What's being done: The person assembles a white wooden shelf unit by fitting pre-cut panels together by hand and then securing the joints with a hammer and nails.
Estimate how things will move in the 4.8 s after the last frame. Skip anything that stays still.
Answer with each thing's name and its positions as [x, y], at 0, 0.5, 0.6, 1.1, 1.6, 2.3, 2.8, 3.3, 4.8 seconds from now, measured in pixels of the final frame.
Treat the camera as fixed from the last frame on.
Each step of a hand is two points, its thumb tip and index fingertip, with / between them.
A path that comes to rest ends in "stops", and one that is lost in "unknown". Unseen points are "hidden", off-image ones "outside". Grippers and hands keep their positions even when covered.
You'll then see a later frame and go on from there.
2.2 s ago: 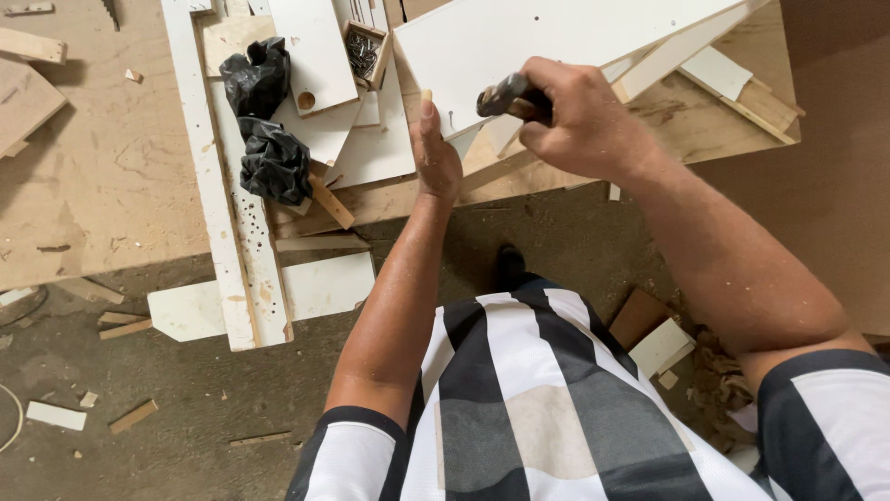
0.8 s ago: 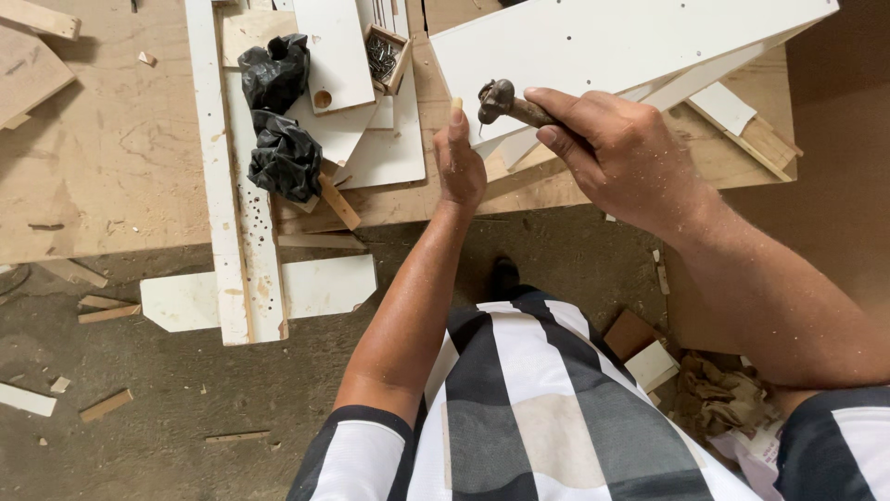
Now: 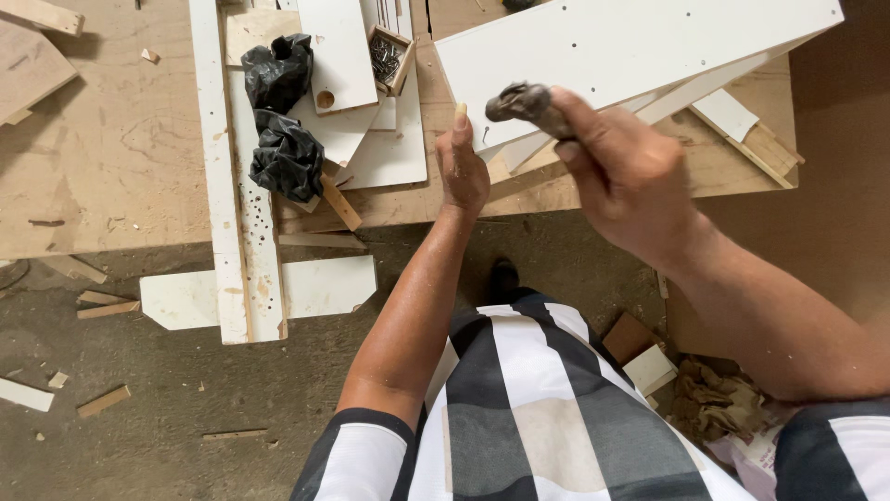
ball-peen hammer with wooden handle: [538, 110] [546, 90] [581, 72] [554, 95] [478, 116] [480, 129] [478, 130] [479, 135] [537, 107]
left hand: [457, 119]/[474, 149] [465, 125]/[472, 132] [459, 120]/[474, 146] [451, 120]/[478, 134] [457, 130]/[483, 142] [467, 134]/[495, 142] [462, 137]/[491, 150] [466, 142]/[496, 153] [469, 134]/[483, 159]
right hand: [546, 148]/[541, 101] [567, 130]/[557, 96] [585, 112]/[573, 76] [525, 129]/[541, 117] [483, 130]/[501, 139] [493, 134]/[507, 138] [494, 137]/[509, 138] [498, 140]/[510, 143] [526, 138]/[543, 118]

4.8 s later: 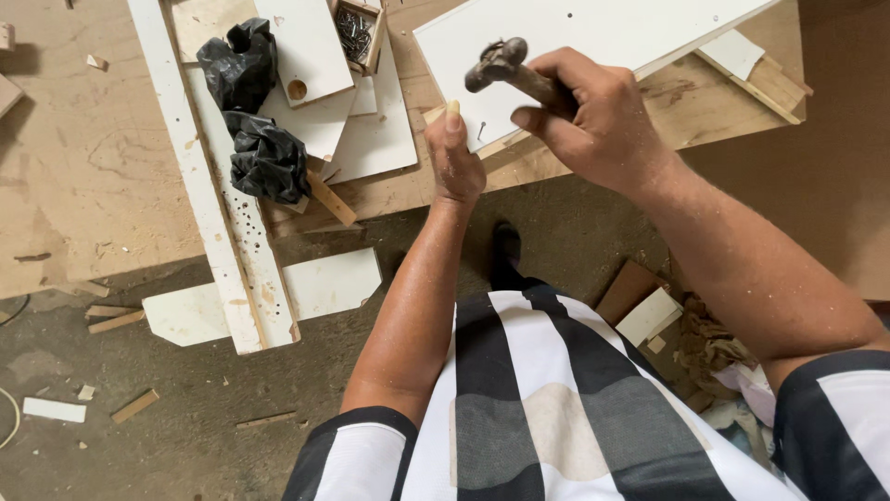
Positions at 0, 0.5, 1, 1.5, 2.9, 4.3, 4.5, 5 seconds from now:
ball-peen hammer with wooden handle: [520, 77] [510, 106] [508, 114] [509, 122] [529, 89] [565, 171] [552, 142] [597, 138]
left hand: [449, 111]/[467, 134] [444, 119]/[471, 104] [446, 120]/[478, 130] [459, 135]/[461, 128] [463, 137]/[478, 143] [465, 140]/[469, 172] stops
right hand: [511, 113]/[528, 88] [500, 137]/[510, 82] [502, 137]/[509, 82] [506, 140]/[511, 86] [561, 107]/[544, 96] [577, 183]/[564, 135] [592, 177]/[578, 127] [591, 179]/[566, 125]

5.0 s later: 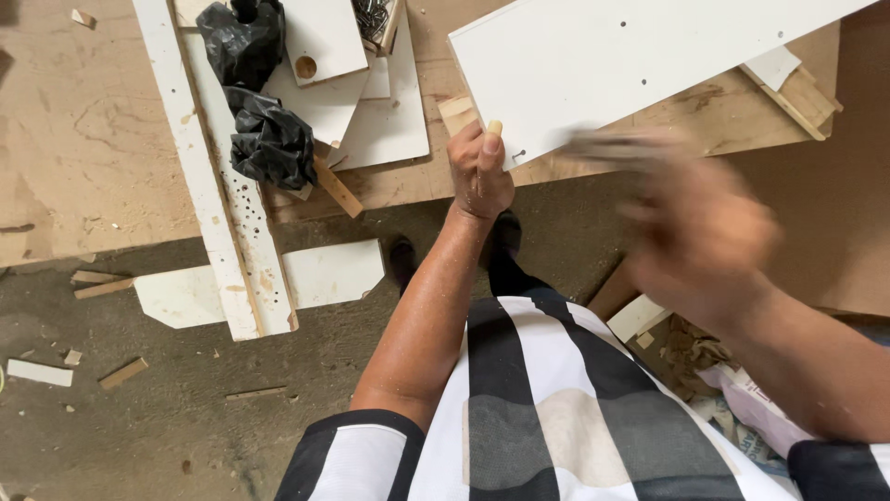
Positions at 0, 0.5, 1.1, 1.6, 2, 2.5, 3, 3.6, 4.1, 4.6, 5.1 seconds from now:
ball-peen hammer with wooden handle: [633, 150] [723, 148] [604, 136] [588, 119] [575, 98] [562, 114] [570, 112] [714, 71] [681, 90] outside outside
short white laminated wood strip: [459, 116] [457, 114] [457, 119] [457, 113] [459, 120] [460, 114] [463, 113] [452, 131] [377, 152] [376, 198] [378, 227]
left hand: [488, 135]/[488, 166] [491, 137]/[494, 164] [485, 134]/[485, 167] [486, 137]/[493, 151] [480, 153]/[519, 149] [493, 139]/[510, 116] [492, 126]/[500, 144] [422, 131]/[451, 104] [281, 174]/[320, 126] [264, 155]/[321, 152] [389, 138]/[380, 153]
right hand: [620, 192]/[602, 135] [634, 189]/[612, 141] [631, 173]/[625, 118] [595, 155]/[602, 104] [568, 142]/[580, 92] [540, 155]/[567, 91] [553, 150]/[574, 92] [698, 98]/[706, 100] [671, 111]/[681, 102] [653, 116]/[677, 97] [606, 106]/[622, 90]

